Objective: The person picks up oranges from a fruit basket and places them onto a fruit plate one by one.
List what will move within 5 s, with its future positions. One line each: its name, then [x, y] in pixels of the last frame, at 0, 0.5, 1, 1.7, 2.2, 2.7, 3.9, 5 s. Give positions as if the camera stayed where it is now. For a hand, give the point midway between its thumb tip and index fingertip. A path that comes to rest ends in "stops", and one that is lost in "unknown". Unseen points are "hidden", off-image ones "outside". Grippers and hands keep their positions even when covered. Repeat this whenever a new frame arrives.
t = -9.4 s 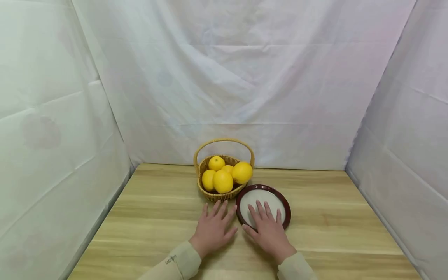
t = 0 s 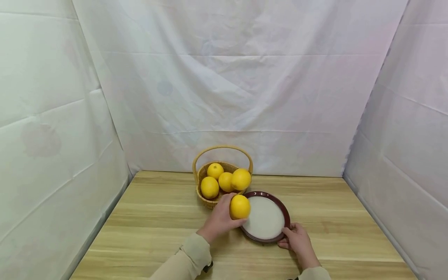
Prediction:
large orange: [240, 207] [245, 213] [248, 217] [254, 220] stops
left hand: [242, 208] [246, 214] [250, 217] [256, 221] [257, 220] [257, 219] [242, 202] [236, 186]

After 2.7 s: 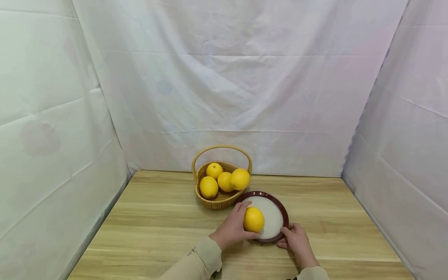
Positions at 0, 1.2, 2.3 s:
left hand: [256, 219] [241, 202] [235, 186]

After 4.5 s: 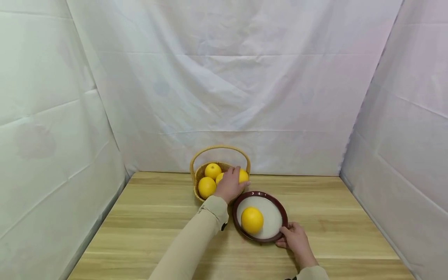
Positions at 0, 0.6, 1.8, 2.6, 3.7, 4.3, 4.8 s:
orange: [239, 178] [239, 178] [234, 182] [235, 187] [244, 196] [244, 200] [245, 205]
left hand: [244, 175] [243, 176] [236, 181] [236, 187] [246, 198] [246, 202] [246, 206]

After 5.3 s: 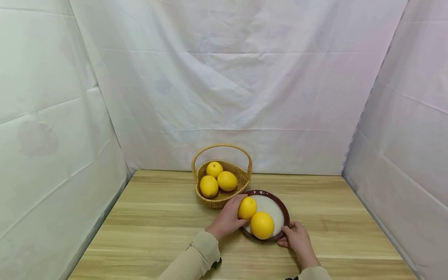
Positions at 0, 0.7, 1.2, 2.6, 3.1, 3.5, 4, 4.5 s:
left hand: [248, 209] [249, 211] [249, 211] [248, 213] [242, 212] [238, 206] [235, 202] [223, 194]

